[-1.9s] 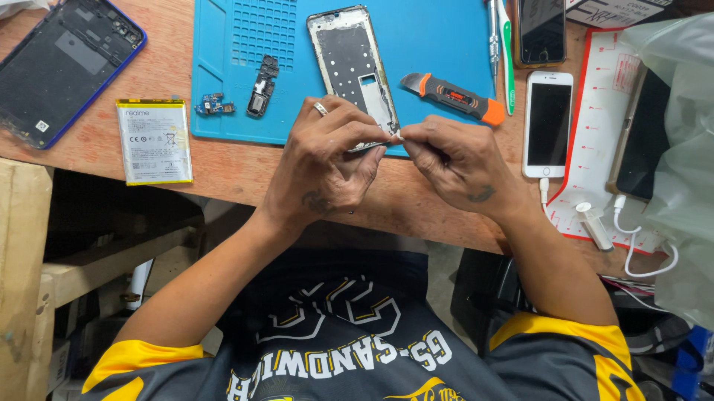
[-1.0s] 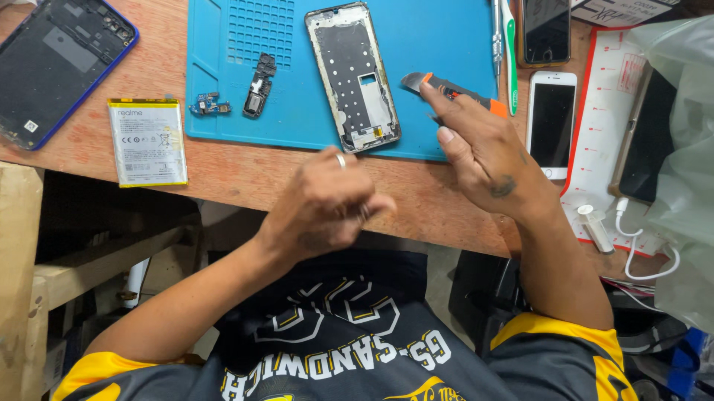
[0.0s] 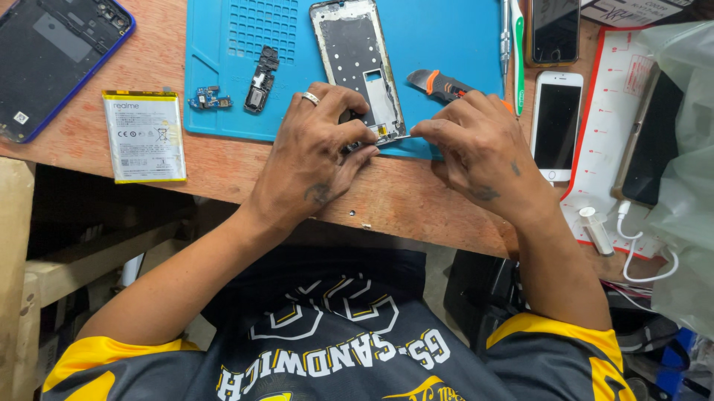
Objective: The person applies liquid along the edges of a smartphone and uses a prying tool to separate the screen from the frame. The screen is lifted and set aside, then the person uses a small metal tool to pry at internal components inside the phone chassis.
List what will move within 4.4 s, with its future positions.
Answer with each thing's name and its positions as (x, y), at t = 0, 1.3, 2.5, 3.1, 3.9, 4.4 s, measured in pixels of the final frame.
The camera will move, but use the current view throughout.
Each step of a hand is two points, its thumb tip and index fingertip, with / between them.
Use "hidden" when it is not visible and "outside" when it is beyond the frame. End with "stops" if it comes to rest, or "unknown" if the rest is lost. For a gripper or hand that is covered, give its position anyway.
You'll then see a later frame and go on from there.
small thin metal pry tool: (404, 137) (405, 138) (404, 139) (424, 134) (414, 132) (408, 131)
left hand: (376, 155)/(370, 145) (376, 154)/(371, 146) (382, 152)/(373, 146) (385, 156)/(377, 134) (386, 155)/(379, 130) (389, 147)/(377, 132)
right hand: (441, 153)/(419, 133) (432, 152)/(416, 137) (438, 152)/(419, 134) (445, 145)/(435, 129) (444, 121)/(424, 128) (443, 124)/(417, 128)

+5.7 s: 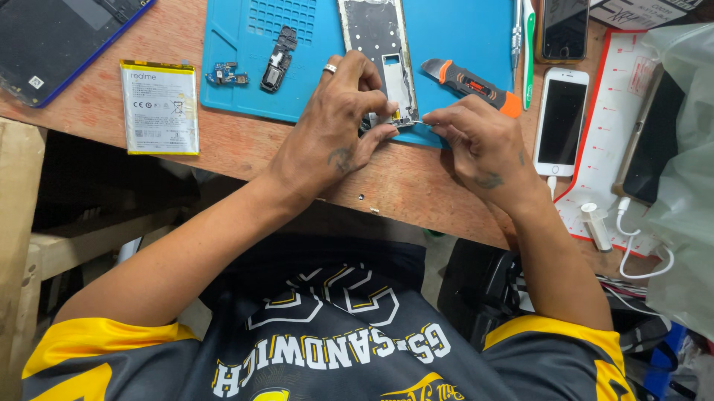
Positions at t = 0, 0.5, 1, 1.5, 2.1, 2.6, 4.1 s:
right hand: (445, 127)/(430, 116) (436, 121)/(427, 115) (429, 134)/(421, 126) (440, 130)/(433, 117) (437, 130)/(428, 120) (435, 135)/(426, 122) (426, 129)/(432, 125)

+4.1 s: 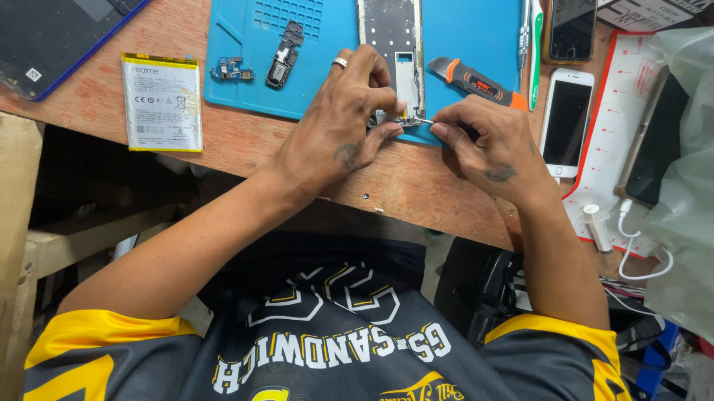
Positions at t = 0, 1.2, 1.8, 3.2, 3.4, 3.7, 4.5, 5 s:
small thin metal pry tool: (426, 120) (426, 126) (418, 125) (422, 126) (422, 126) (423, 119) (434, 127) (441, 133)
right hand: (433, 128)/(438, 124) (451, 143)/(438, 124) (446, 133)/(430, 122) (430, 136)/(440, 129) (428, 130)/(436, 127) (430, 126)/(440, 125) (429, 153)/(431, 145) (444, 141)/(433, 98)

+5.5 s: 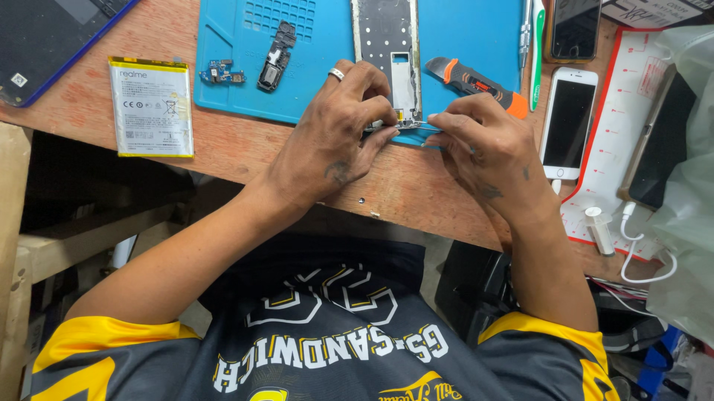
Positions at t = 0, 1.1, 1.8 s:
small thin metal pry tool: (422, 123) (434, 108) (450, 110)
left hand: (399, 136)/(388, 130) (399, 134)/(393, 125) (409, 146)/(406, 110)
right hand: (433, 138)/(434, 120) (445, 121)/(441, 101) (465, 130)/(462, 102)

